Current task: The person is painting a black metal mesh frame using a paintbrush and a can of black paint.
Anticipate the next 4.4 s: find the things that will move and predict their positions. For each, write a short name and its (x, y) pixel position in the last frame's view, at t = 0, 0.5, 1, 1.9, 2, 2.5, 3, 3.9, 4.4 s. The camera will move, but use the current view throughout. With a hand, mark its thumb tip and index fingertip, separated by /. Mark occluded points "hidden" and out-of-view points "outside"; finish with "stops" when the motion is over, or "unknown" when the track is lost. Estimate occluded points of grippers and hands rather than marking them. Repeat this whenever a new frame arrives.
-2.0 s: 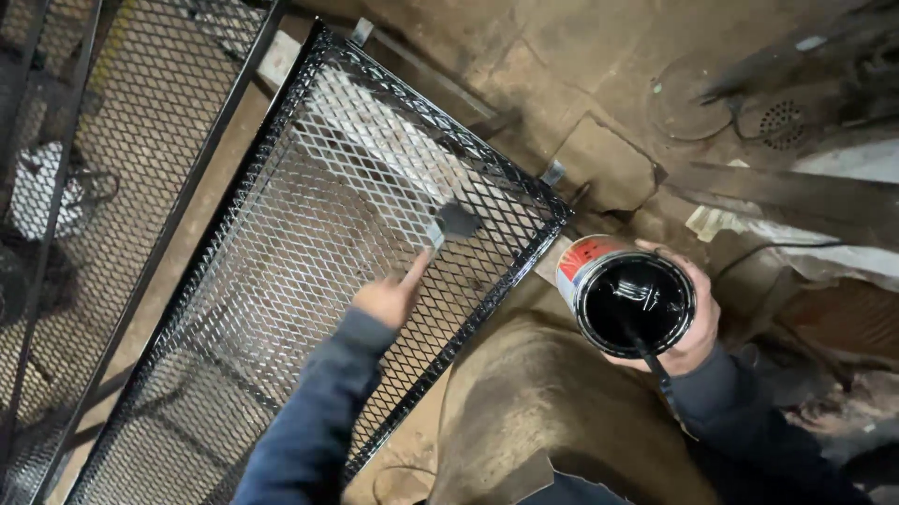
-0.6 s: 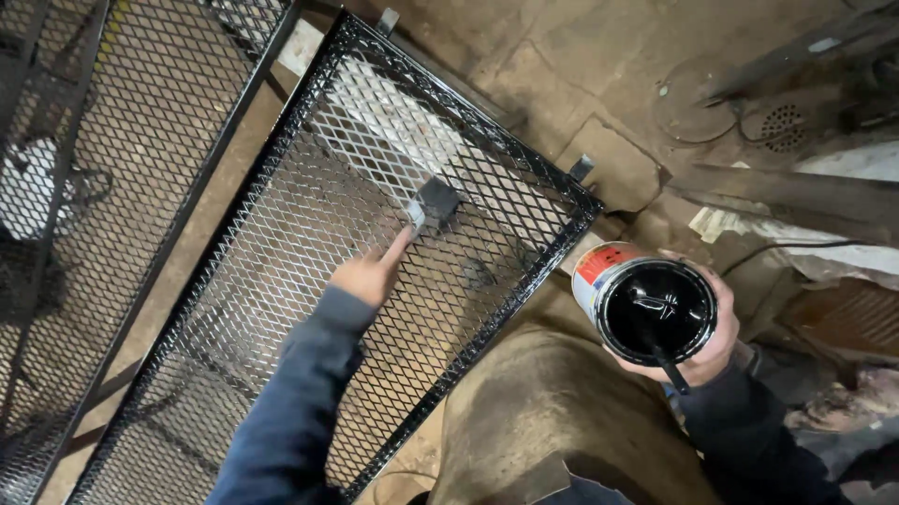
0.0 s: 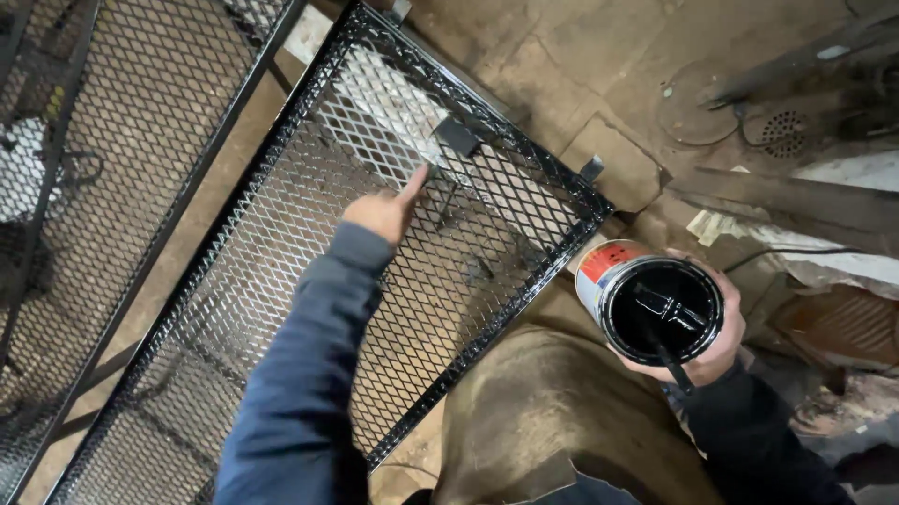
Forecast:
small black paint roller: (434, 157) (410, 158) (351, 219) (374, 103) (371, 93) (330, 133) (285, 186) (295, 163) (347, 179)
open can of black paint: (650, 303) (644, 304) (637, 299) (628, 304) (628, 304) (627, 300) (623, 293) stops
left hand: (407, 205)/(423, 162) (386, 208)/(403, 168) (341, 268)/(346, 233) (348, 148)/(362, 107) (337, 148)/(355, 110) (317, 175)/(328, 139) (273, 230)/(281, 196) (258, 208)/(285, 177) (352, 234)/(342, 189)
right hand: (637, 362)/(691, 267) (611, 355)/(691, 265) (610, 356)/(680, 264) (601, 354)/(662, 268) (603, 350)/(654, 269) (606, 355)/(654, 268) (595, 347)/(654, 258) (597, 339)/(640, 257) (608, 339)/(653, 250)

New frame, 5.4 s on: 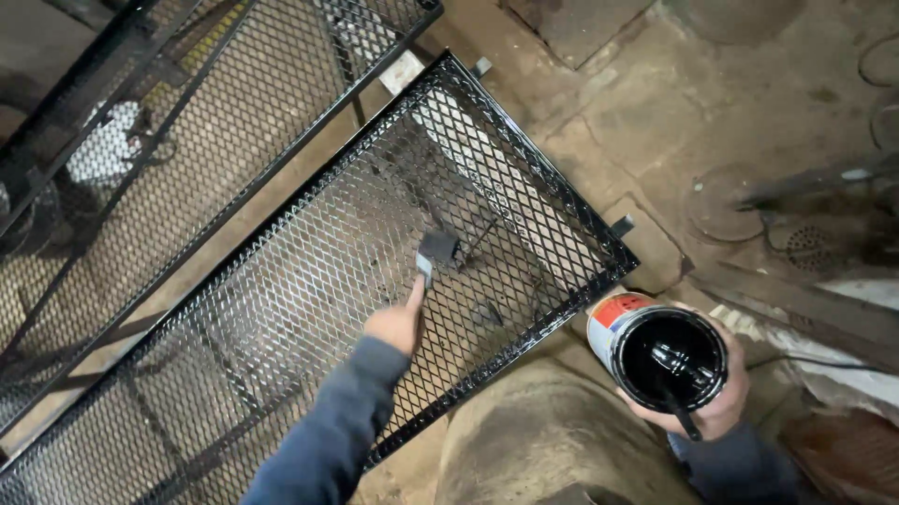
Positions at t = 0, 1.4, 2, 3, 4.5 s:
small black paint roller: (426, 267) (401, 370) (389, 378) (458, 345) (760, 449)
open can of black paint: (659, 352) (674, 376) (692, 385) stops
left hand: (414, 313)/(419, 272) (400, 423)/(398, 387) (376, 429)/(375, 400) (441, 417)/(456, 400) (697, 410)/(712, 401)
right hand: (625, 393)/(691, 317) (647, 369)/(729, 343) (619, 443)/(660, 408) (664, 429)/(697, 424) (671, 434)/(692, 429)

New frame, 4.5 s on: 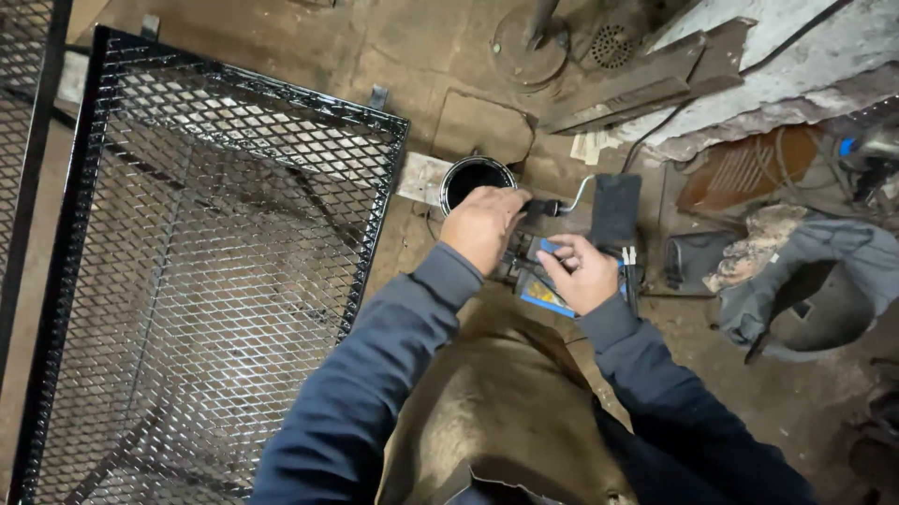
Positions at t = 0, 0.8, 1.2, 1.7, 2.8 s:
small black paint roller: (579, 208) (556, 176) (568, 177) (558, 184) hidden
left hand: (520, 214)/(524, 199) (513, 190)/(512, 182) (510, 197)/(514, 179) (493, 223)/(488, 189) (389, 469)/(383, 468)
right hand: (543, 256)/(556, 240) (537, 269)/(548, 256) (521, 251)/(539, 216) (506, 246)/(525, 195) (445, 327)/(430, 304)

